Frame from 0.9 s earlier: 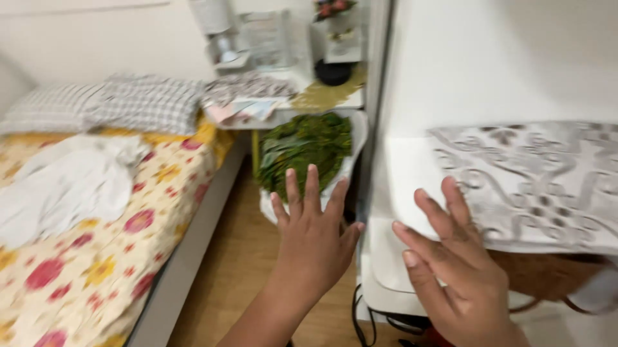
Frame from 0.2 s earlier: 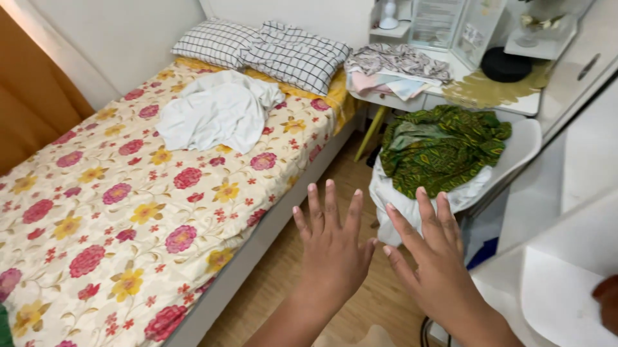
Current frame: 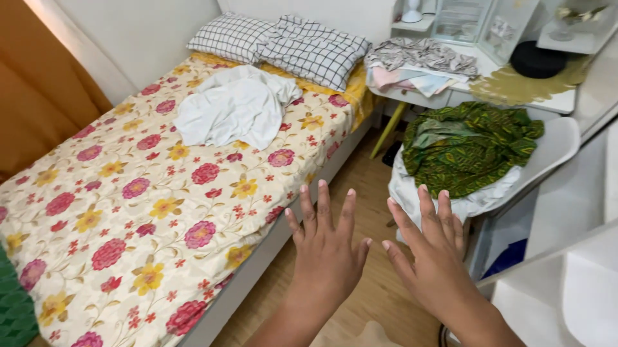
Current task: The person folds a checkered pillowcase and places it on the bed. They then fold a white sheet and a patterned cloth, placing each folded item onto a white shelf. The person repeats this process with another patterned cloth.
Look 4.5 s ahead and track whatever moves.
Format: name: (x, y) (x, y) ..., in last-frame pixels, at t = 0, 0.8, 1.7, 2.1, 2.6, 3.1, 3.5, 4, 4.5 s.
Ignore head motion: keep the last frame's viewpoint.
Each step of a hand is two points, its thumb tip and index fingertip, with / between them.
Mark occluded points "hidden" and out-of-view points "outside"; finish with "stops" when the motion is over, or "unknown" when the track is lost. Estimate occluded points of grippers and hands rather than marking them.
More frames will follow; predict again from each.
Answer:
left hand: (369, 243)/(349, 191) (321, 196)/(302, 154) (374, 110)/(361, 72) (385, 84)/(378, 47) (368, 49)/(368, 19) (359, 41)/(362, 15) (368, 40)/(370, 16) (386, 34)/(388, 9) (396, 37)/(396, 16)
right hand: (386, 248)/(389, 203) (329, 200)/(326, 160) (380, 111)/(384, 79) (391, 87)/(399, 58) (374, 58)/(385, 32) (365, 52)/(376, 31) (369, 42)/(378, 25) (397, 30)/(401, 19) (404, 54)/(406, 48)

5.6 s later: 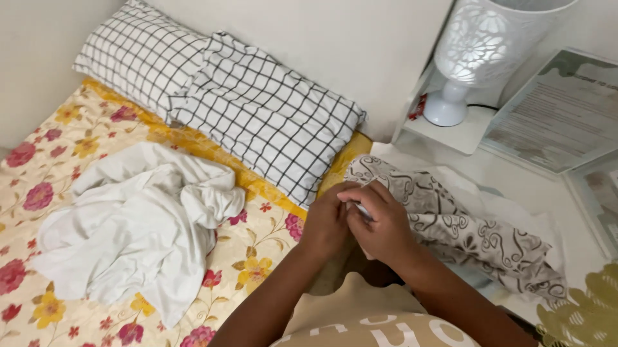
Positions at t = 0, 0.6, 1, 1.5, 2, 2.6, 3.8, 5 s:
grey scroll-patterned cloth: (446, 224) (267, 310) outside outside outside outside outside outside
left hand: (349, 202)/(356, 184) (225, 289)/(219, 268) outside outside outside outside outside outside
right hand: (352, 207)/(344, 195) (256, 272)/(240, 257) (192, 323)/(174, 312) outside outside (136, 311)/(125, 310) outside outside

